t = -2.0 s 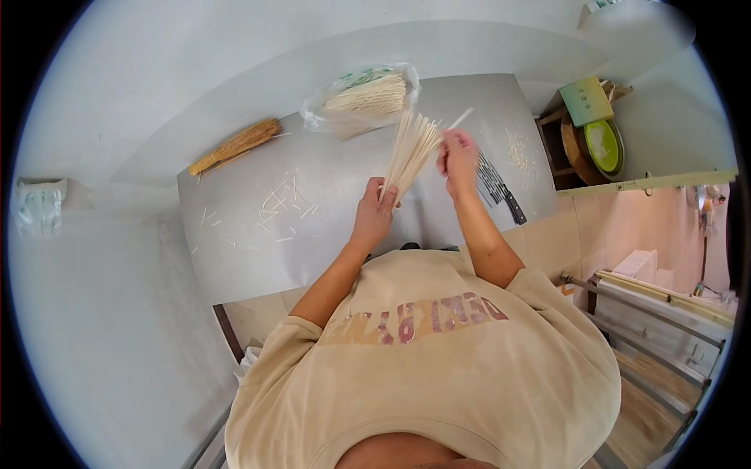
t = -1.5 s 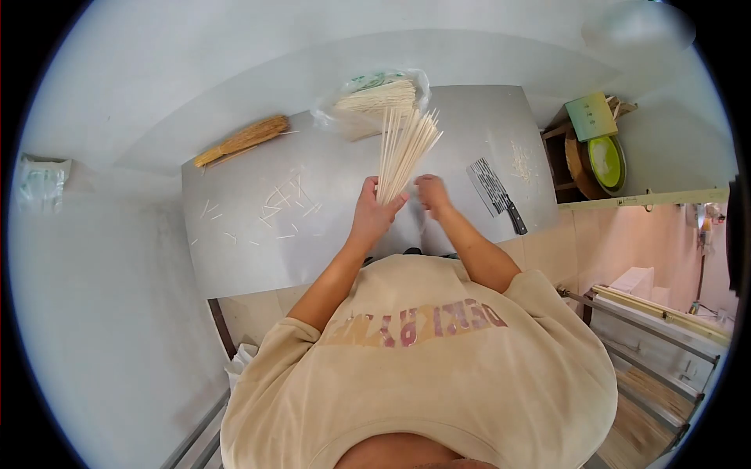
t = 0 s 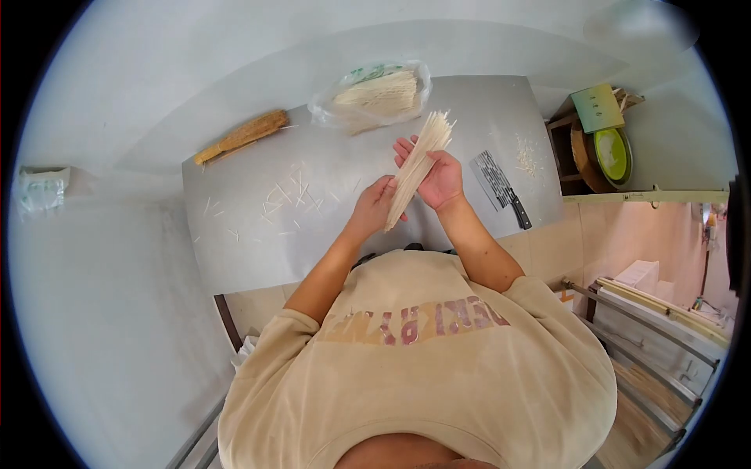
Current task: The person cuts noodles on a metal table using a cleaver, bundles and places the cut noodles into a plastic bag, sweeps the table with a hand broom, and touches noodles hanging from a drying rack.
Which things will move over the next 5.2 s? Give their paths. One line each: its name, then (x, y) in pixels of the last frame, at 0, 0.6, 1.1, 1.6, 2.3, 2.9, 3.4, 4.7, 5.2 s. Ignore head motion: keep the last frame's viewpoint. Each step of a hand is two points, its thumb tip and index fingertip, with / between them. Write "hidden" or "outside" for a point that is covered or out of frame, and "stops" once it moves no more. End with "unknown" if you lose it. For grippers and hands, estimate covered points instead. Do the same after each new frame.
bundle of cut noodles: (418, 166) (428, 149) (355, 86) (361, 88) hidden hidden hidden hidden hidden
straw hand broom: (243, 136) (243, 136) (243, 136) (243, 136) (243, 136) (242, 135) (193, 164) (559, 148) (517, 161)
black-handled cleaver: (500, 188) (500, 188) (500, 188) (500, 188) (500, 188) (500, 188) (500, 188) (495, 188) (458, 208)
left hand: (394, 179)/(404, 183) (372, 165)/(393, 161) (325, 114)/(322, 125) (322, 85)/(325, 89) (342, 89)/(341, 79) (248, 137)/(246, 120) (205, 179)/(198, 156) (531, 231)/(524, 212) (472, 248)/(456, 243)
right hand: (430, 152)/(411, 139) (409, 132)/(409, 148) (365, 83)/(371, 82) (375, 86)/(373, 76) (432, 74)/(416, 83) (491, 150)/(469, 158) (373, 172)/(370, 154) (565, 189)/(574, 172) (534, 206)/(542, 185)

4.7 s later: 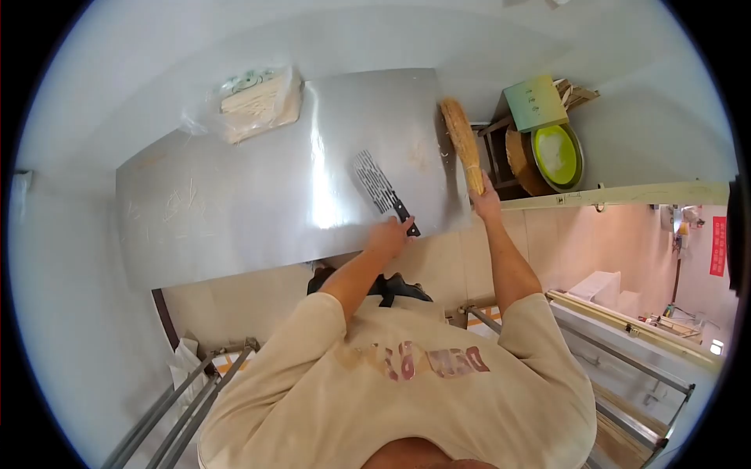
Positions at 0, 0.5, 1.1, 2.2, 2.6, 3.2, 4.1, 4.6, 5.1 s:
straw hand broom: (464, 143) (396, 158) (371, 141) (380, 212) (282, 201) (235, 237) (111, 238) (179, 263) (115, 260)
black-handled cleaver: (384, 191) (328, 213) (287, 193) (354, 120) (372, 103) stops
left hand: (414, 239)/(408, 217) (326, 255)/(309, 250) (293, 244)/(283, 238) (330, 151)/(332, 132) (210, 339)/(202, 323) (205, 358)/(201, 352) (241, 398)/(238, 398) (220, 396)/(219, 394) (210, 396)/(206, 396)
right hand: (470, 190)/(483, 170) (413, 209)/(428, 185) (396, 187)/(395, 164) (360, 271)/(373, 266) (300, 250)/(314, 223) (259, 274)/(266, 252) (137, 259)/(140, 239) (197, 289)/(207, 286) (133, 289)/(139, 279)

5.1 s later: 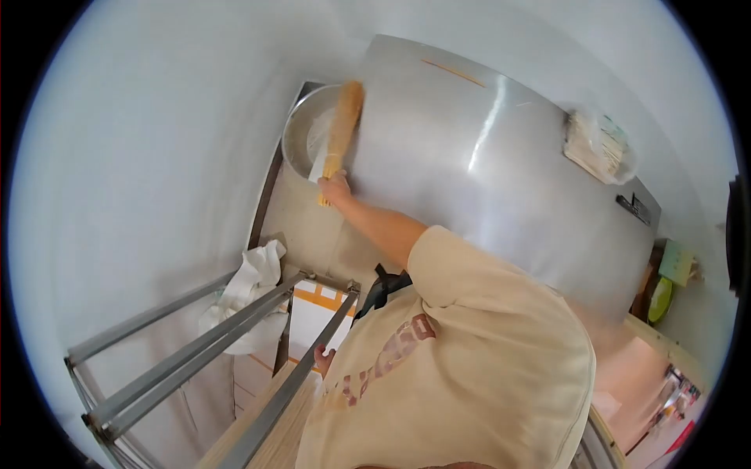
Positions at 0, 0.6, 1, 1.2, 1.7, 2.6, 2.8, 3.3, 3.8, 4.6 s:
straw hand broom: (340, 137) (551, 140) (432, 151) (425, 96) (365, 126) (403, 127) (467, 152) (504, 175) stops
left hand: (333, 348)/(323, 343) (347, 325)/(339, 319) (356, 323)/(343, 318) (359, 337)/(347, 333) (389, 354)/(377, 355) (440, 380)/(430, 384) (457, 384)/(450, 387) (432, 408)/(423, 410) outside outside
right hand: (320, 183)/(335, 174) (558, 187)/(568, 178) (457, 197)/(464, 182) (431, 137)/(442, 133) (388, 164)/(394, 162) (436, 157)/(438, 137) (470, 188)/(472, 170) (446, 341)/(434, 327) (364, 405)/(361, 401) (335, 396)/(342, 393)

